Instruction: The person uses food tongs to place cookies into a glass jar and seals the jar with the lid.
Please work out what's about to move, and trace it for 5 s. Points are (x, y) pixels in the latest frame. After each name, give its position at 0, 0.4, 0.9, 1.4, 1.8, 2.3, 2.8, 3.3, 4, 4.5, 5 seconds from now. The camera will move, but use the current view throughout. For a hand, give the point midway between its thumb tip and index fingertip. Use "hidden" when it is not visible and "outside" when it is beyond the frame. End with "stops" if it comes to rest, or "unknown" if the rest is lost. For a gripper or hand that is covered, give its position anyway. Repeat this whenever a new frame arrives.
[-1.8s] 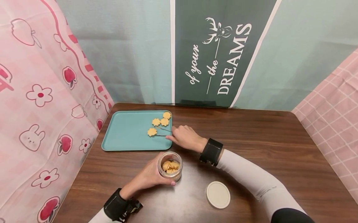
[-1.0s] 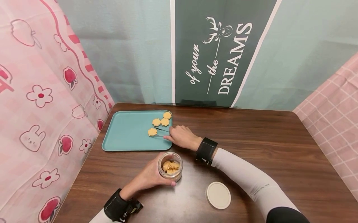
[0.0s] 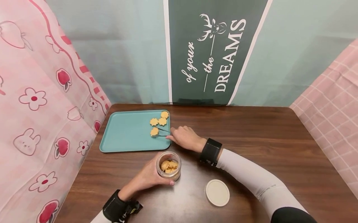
metal food tongs: (167, 133) (170, 133) (175, 134) (179, 137) (182, 140) (187, 146) (189, 158) (189, 161) (189, 146) (186, 133) (182, 129)
yellow flower-shaped cookie: (154, 132) (158, 131) (161, 132) (164, 134) (165, 137) (169, 143) (170, 155) (171, 165) (171, 165) hidden hidden
right hand: (173, 138) (179, 138) (183, 140) (189, 144) (193, 148) (199, 154) (200, 167) (199, 169) (199, 153) (196, 141) (191, 136)

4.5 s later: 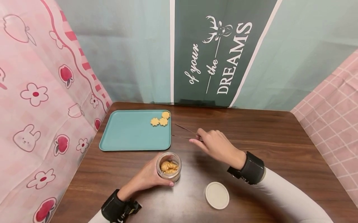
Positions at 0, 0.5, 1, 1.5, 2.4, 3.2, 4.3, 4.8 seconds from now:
metal food tongs: (189, 134) (185, 129) (180, 128) (177, 126) (174, 125) (173, 125) (173, 126) (176, 127)
right hand: (198, 142) (193, 137) (188, 134) (186, 132) (182, 131) (180, 131) (181, 131) (183, 132)

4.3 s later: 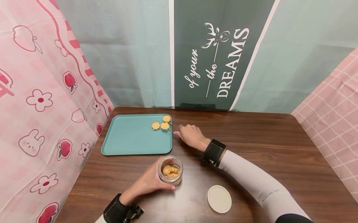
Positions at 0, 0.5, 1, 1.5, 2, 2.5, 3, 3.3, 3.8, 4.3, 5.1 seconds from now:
metal food tongs: (174, 129) (176, 130) (178, 133) (181, 135) (182, 137) (184, 139) (187, 140) (188, 142) (190, 151) (192, 160) (192, 161)
yellow flower-shaped cookie: (164, 126) (166, 126) (167, 129) (168, 131) (169, 134) (170, 135) (172, 136) (172, 139) (173, 147) (172, 156) (171, 164)
right hand: (182, 134) (184, 135) (186, 138) (189, 141) (191, 144) (192, 145) (196, 147) (198, 150) (202, 160) (203, 169) (202, 168)

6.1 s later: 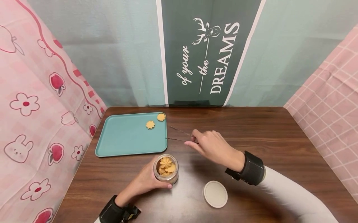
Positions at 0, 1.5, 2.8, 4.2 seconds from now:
metal food tongs: (184, 136) (174, 125) (163, 126) (160, 126)
right hand: (194, 145) (182, 131) (171, 131) (167, 131)

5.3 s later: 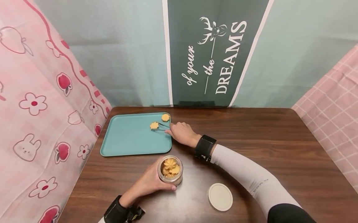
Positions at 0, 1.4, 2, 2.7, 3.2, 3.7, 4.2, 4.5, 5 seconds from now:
metal food tongs: (165, 128) (174, 132) (180, 133) (182, 139) (185, 146) (189, 156) (192, 165) (192, 169) (194, 157)
yellow flower-shaped cookie: (154, 126) (162, 130) (166, 130) (165, 135) (166, 141) (169, 151) (172, 161) stops
right hand: (171, 132) (183, 138) (189, 139) (193, 147) (196, 154) (201, 164) (205, 173) (204, 176) (204, 165)

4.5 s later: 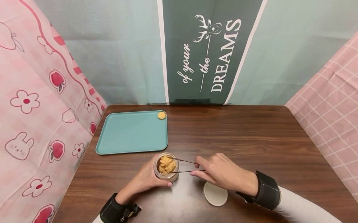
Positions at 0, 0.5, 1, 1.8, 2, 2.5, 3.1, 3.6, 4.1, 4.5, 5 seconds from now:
metal food tongs: (186, 167) (188, 155) (190, 143) (184, 133) (184, 131) (182, 125) (178, 122) (176, 120) (173, 119) (171, 118) (170, 117)
right hand: (198, 173) (199, 163) (199, 150) (193, 139) (193, 137) (190, 131) (186, 127) (184, 125) (181, 124) (179, 122) (177, 121)

